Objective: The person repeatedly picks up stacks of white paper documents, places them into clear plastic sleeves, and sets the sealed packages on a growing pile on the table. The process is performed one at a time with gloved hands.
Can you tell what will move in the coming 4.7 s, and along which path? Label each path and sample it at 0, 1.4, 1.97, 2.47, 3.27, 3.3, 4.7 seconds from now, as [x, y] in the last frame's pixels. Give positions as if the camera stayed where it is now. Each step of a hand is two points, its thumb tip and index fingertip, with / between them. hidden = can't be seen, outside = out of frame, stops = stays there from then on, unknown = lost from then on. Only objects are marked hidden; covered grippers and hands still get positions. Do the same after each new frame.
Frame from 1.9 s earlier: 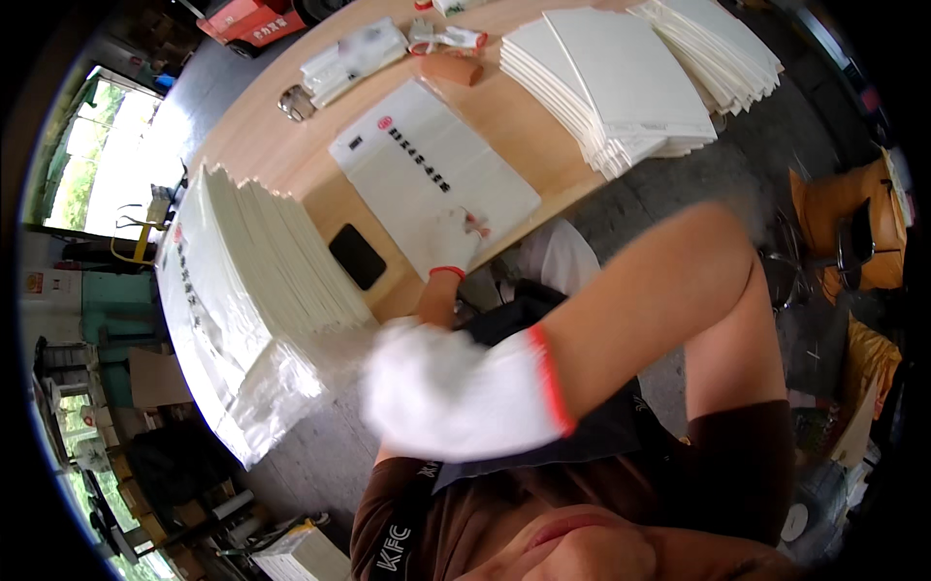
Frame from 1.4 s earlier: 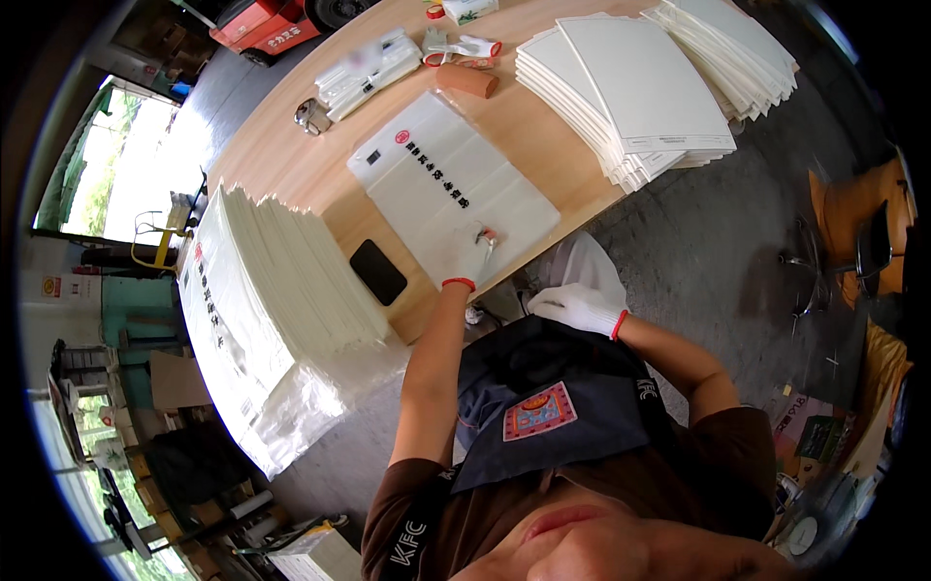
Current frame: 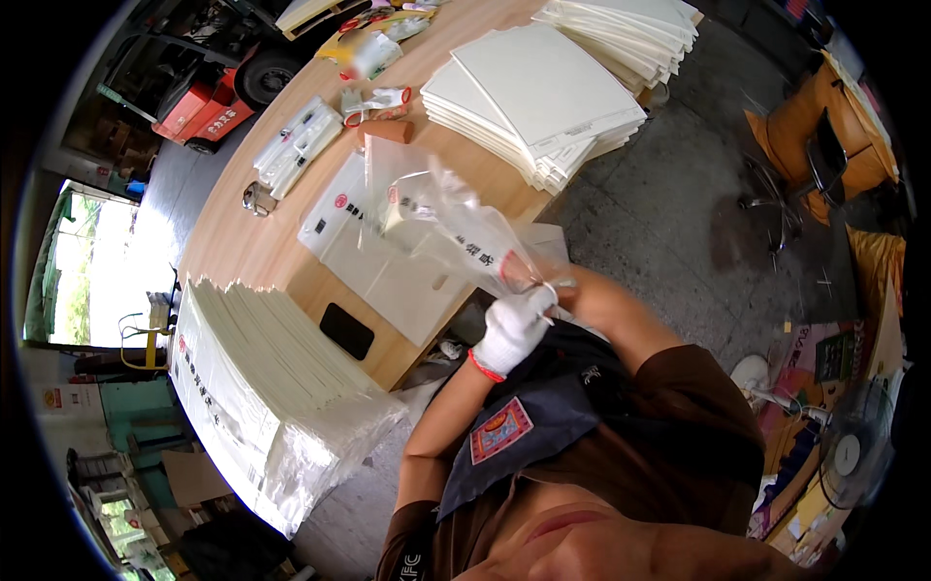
clear printed plastic sleeve: [448, 221] [424, 260] [415, 281] [389, 295] [432, 327] [431, 324] [232, 422]
white paper document set: [541, 83] [534, 191] [478, 290] [422, 310] [430, 329] [427, 322] [220, 406]
left hand: [545, 308]/[561, 293] [506, 250]/[488, 213] [483, 337]/[486, 319] [457, 313]/[458, 306] [478, 424]/[472, 428] [472, 414]/[466, 418] [382, 432]/[379, 422]
right hand: [469, 278]/[472, 268] [549, 219]/[549, 199] [484, 265]/[485, 268] [485, 311]/[463, 292] [564, 359]/[570, 351] [558, 353]/[564, 343] [380, 425]/[393, 417]

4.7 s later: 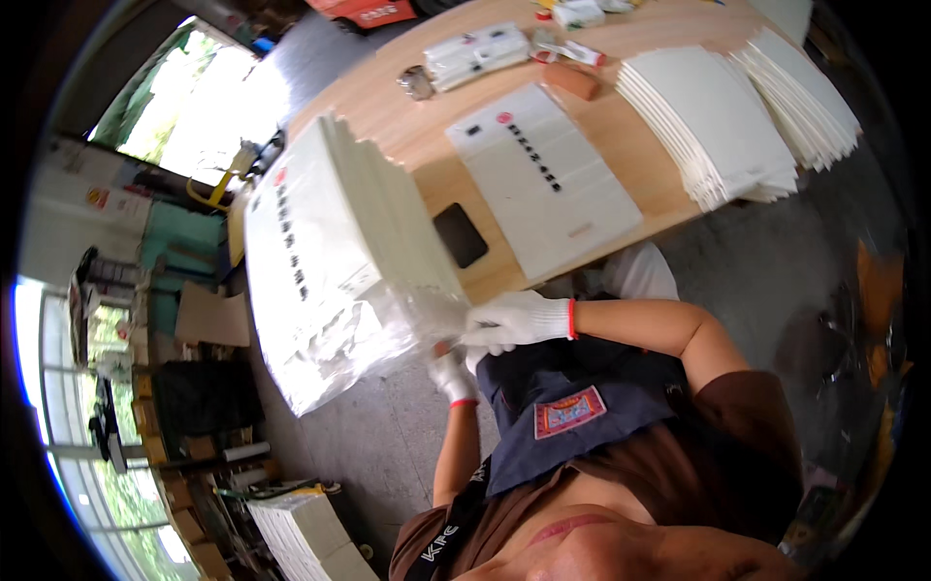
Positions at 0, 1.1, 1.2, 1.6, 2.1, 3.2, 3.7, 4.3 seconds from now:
clear printed plastic sleeve: [544, 177] [558, 171] [567, 162] [571, 186] [591, 179] [570, 183] [554, 173] [573, 236]
white paper document set: [713, 119] [713, 119] [713, 119] [713, 119] [718, 119] [618, 242] [569, 192] [574, 255]
left hand: [440, 348]/[440, 338] [556, 163]/[557, 148] [596, 181]/[602, 169] [626, 232]/[631, 216] [668, 195]/[669, 189] [601, 233]/[615, 194] [641, 255]/[657, 239] [607, 329]/[612, 323]
right hand: [471, 334]/[482, 333] [605, 220]/[607, 222] [589, 206]/[587, 199] [612, 247]/[607, 244] [727, 178]/[733, 179] [675, 279]/[683, 271] [589, 230]/[583, 217] [643, 287]/[653, 258]

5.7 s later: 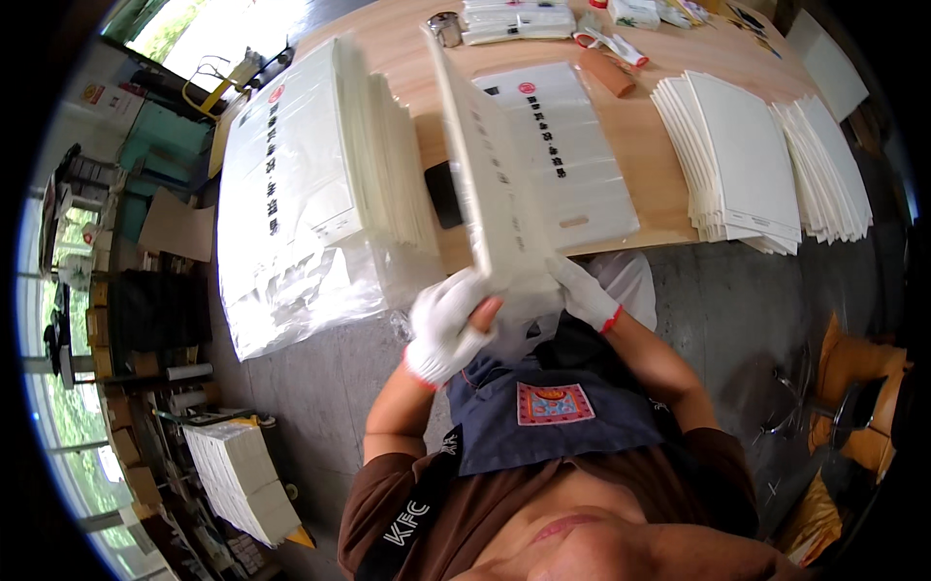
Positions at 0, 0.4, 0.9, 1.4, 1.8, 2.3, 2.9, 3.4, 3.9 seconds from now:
clear printed plastic sleeve: [498, 189] [298, 176] stops
white paper document set: [495, 174] [296, 150] stops
clear printed plastic sleeve: [560, 153] [560, 153] [560, 153] [560, 153] [614, 165] [660, 170] [652, 188] [731, 198] [734, 212]
white paper document set: [745, 157] [745, 157] [745, 157] [745, 157] [745, 157] [745, 157] [745, 157] [740, 189] [678, 228]
left hand: [491, 294]/[480, 290] [236, 305]/[244, 300] [570, 229]/[562, 219] [558, 197]/[553, 201] [561, 188]/[558, 192] [608, 186]/[615, 181] [582, 224]/[586, 212] [671, 205]/[673, 211] [647, 291]/[656, 241]
right hand: [551, 258]/[533, 250] [355, 219]/[393, 222] [556, 286]/[558, 295] [575, 219]/[565, 228] [576, 193]/[571, 205] [604, 198]/[599, 191] [653, 232]/[660, 229] [698, 238]/[711, 243] [672, 256]/[674, 237]

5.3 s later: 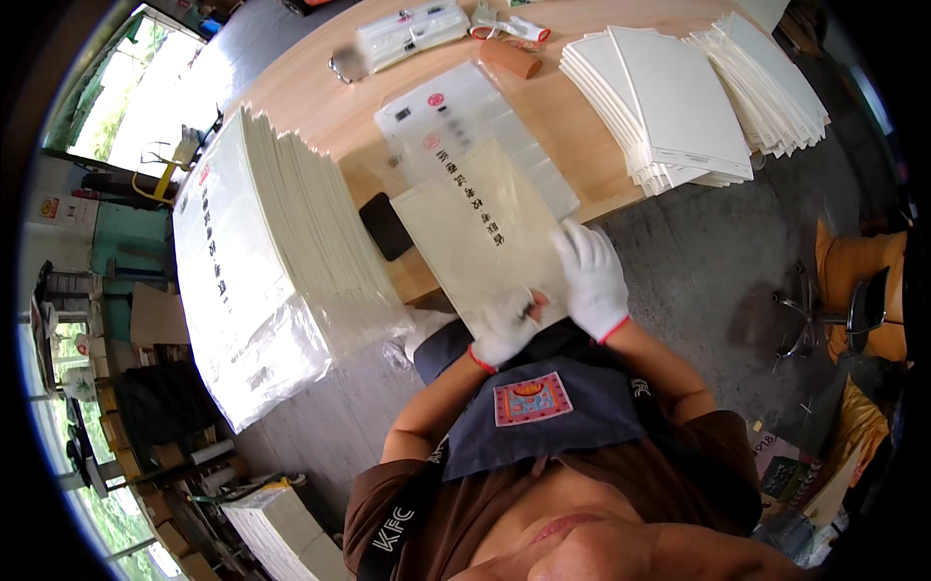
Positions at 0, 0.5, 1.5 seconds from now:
clear printed plastic sleeve: [477, 221] [503, 269] [349, 230]
white paper document set: [487, 240] [502, 264] [337, 216]
left hand: [531, 308]/[540, 302] [471, 386]/[462, 391] [348, 357]/[343, 345]
right hand: [564, 267]/[563, 239] [595, 358]/[606, 356] [449, 245]/[431, 239]

